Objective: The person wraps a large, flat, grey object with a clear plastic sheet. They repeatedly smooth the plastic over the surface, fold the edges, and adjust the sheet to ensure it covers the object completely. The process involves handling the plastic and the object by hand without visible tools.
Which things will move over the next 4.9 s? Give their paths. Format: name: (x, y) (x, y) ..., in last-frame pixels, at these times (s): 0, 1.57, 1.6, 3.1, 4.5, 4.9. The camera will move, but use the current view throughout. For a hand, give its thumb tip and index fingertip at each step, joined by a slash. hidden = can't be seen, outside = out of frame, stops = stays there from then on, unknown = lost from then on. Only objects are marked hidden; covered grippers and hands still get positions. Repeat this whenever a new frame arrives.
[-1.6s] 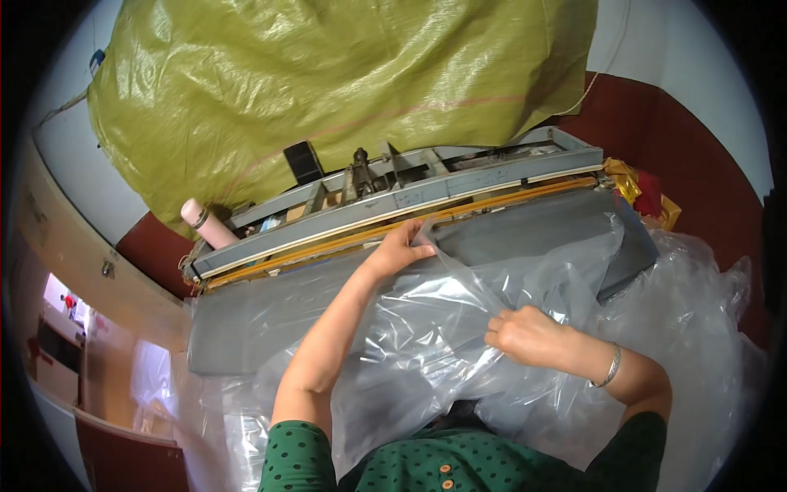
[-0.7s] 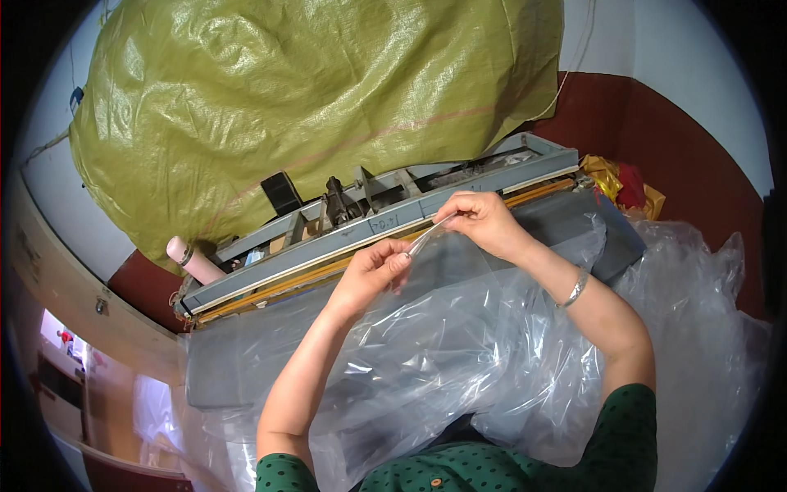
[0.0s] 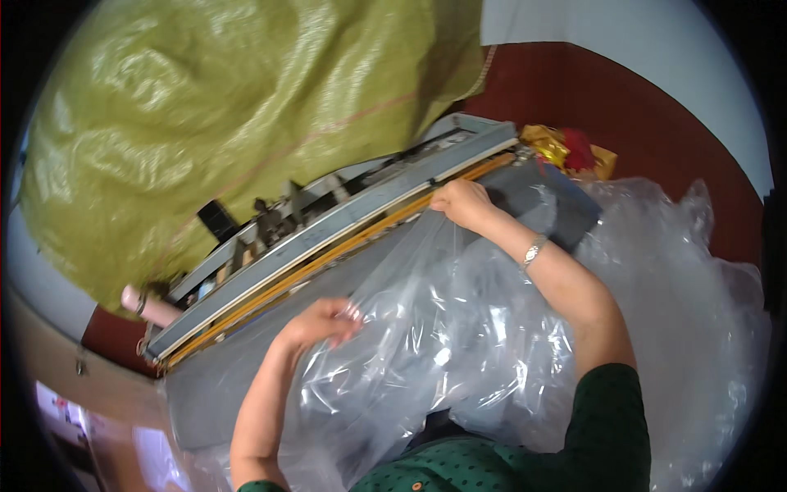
clear plastic sheet: (418, 338) (331, 392) (332, 391) (358, 363) (297, 404) (337, 404)
left hand: (358, 325)/(359, 322) (195, 426)/(184, 422) (197, 420)/(187, 415) (197, 348)/(203, 352) (177, 402)/(173, 405) (254, 416)/(229, 397)
right hand: (439, 206)/(442, 206) (549, 184)/(554, 185) (552, 184)/(557, 185) (527, 170)/(530, 172) (346, 277)/(353, 272) (518, 231)/(530, 231)

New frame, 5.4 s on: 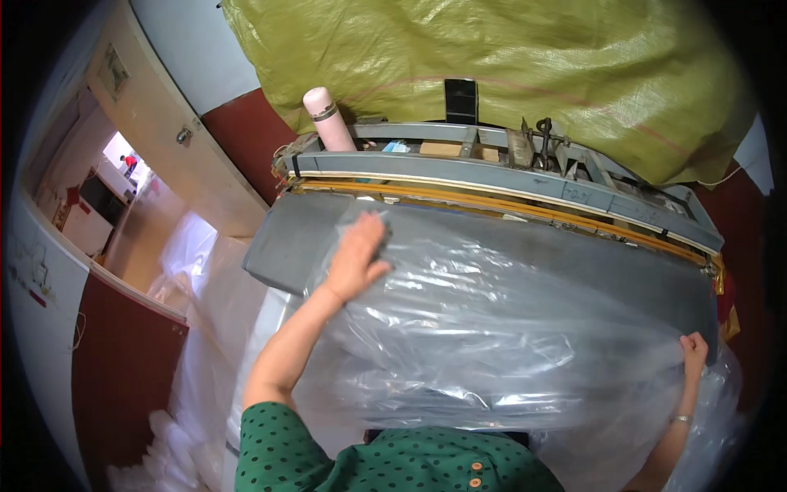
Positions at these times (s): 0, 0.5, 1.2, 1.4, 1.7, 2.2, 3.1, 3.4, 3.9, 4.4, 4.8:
clear plastic sheet: (480, 332) (492, 338) (511, 316) (509, 303) (510, 304) (522, 320) (508, 314) (484, 300) (515, 330) (478, 347) (493, 347)
left hand: (388, 268)/(380, 227) (403, 260)/(394, 228) (338, 188)/(339, 193) (334, 183)/(335, 190) (326, 189)/(324, 191) (330, 216)/(326, 215) (234, 308)/(239, 309) (286, 246)/(280, 216) (542, 164)/(526, 155) (492, 165)/(467, 161) (447, 328)/(450, 321)
right hand: (686, 338)/(690, 347) (696, 356)/(699, 365) (691, 274)/(690, 276) (680, 254)/(679, 259) (685, 259)/(686, 261) (718, 289)/(727, 284) (654, 188)/(646, 189) (598, 170)/(599, 175) (627, 194)/(625, 178) (504, 184)/(499, 151) (594, 159)/(591, 156)

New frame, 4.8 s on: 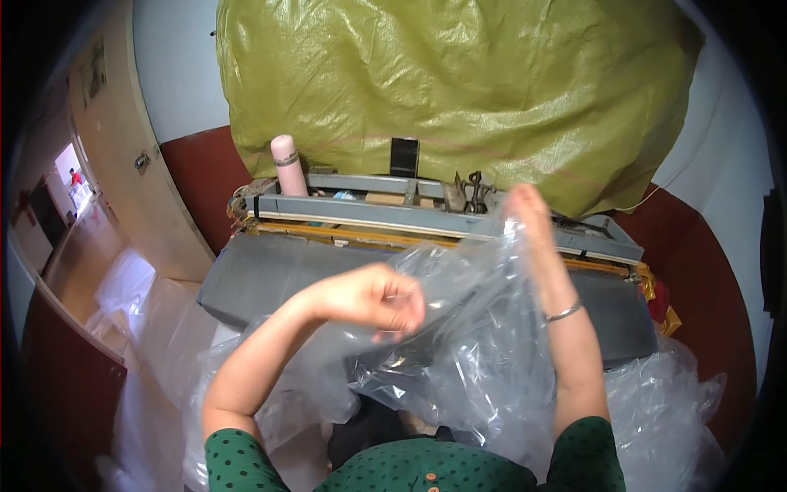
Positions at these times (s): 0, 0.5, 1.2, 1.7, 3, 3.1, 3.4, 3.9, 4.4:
clear plastic sheet: (449, 351) (429, 415) (442, 353) (514, 368) (497, 382) (491, 384) (465, 390) (447, 386) (445, 384)
left hand: (413, 330)/(414, 326) (231, 414)/(231, 406) (249, 261)/(239, 251) (382, 254)/(383, 257) (384, 335)/(418, 324) (385, 334)/(408, 324) (398, 395)/(396, 394) (356, 383)/(366, 381) (387, 401)/(390, 396)
right hand: (518, 198)/(516, 196) (669, 387)/(669, 390) (647, 324)/(649, 325) (648, 322)/(648, 327) (648, 320)/(647, 324) (648, 321)/(647, 325) (649, 318)/(649, 321) (649, 318)/(653, 316) (650, 317)/(654, 316)

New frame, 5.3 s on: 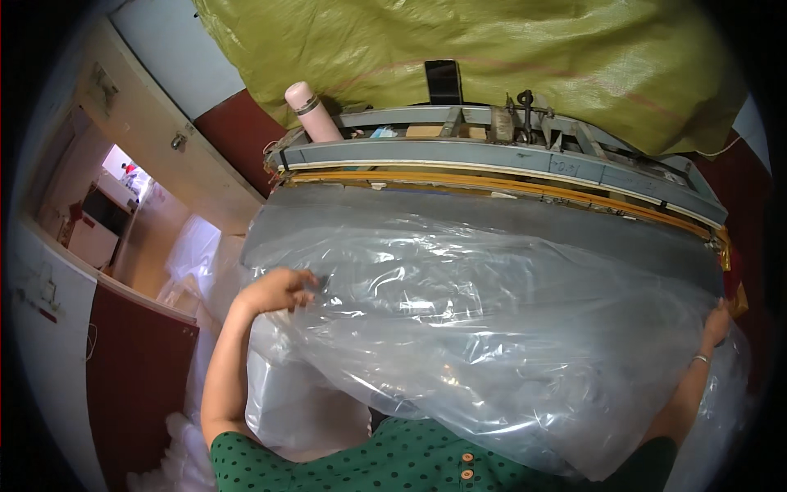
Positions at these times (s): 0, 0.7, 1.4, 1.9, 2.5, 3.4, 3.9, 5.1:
clear plastic sheet: (480, 344) (486, 345) (491, 348) (511, 322) (517, 299) (432, 295) (503, 332) (528, 330)
left hand: (311, 302)/(318, 283) (360, 257)/(356, 250) (380, 222)/(374, 219) (313, 181)/(314, 187) (321, 175)/(319, 181) (275, 214)/(271, 211) (335, 344)/(330, 345) (281, 221)/(286, 222)
right hand: (722, 298)/(725, 300) (722, 299)/(726, 299) (734, 322)/(733, 317) (713, 251)/(709, 256) (697, 232)/(699, 237) (450, 162)/(456, 147) (531, 230)/(539, 231) (710, 294)/(708, 305)

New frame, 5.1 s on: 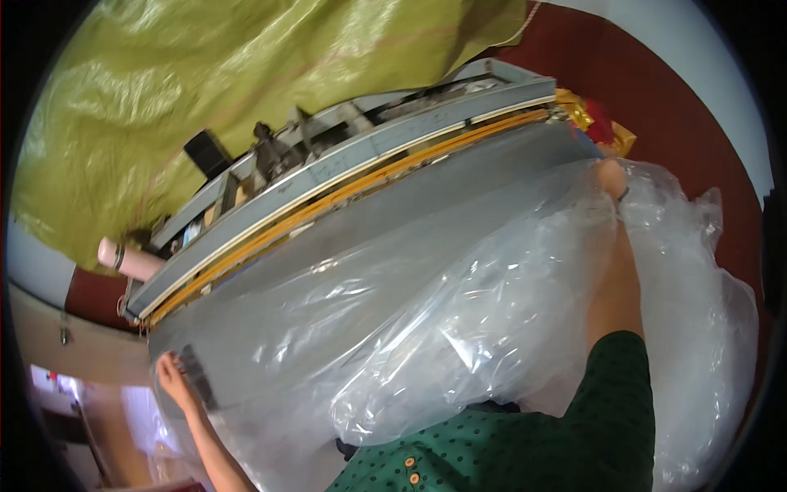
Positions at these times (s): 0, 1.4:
clear plastic sheet: (412, 326) (322, 381)
left hand: (168, 357)/(174, 354) (81, 411)/(83, 410)

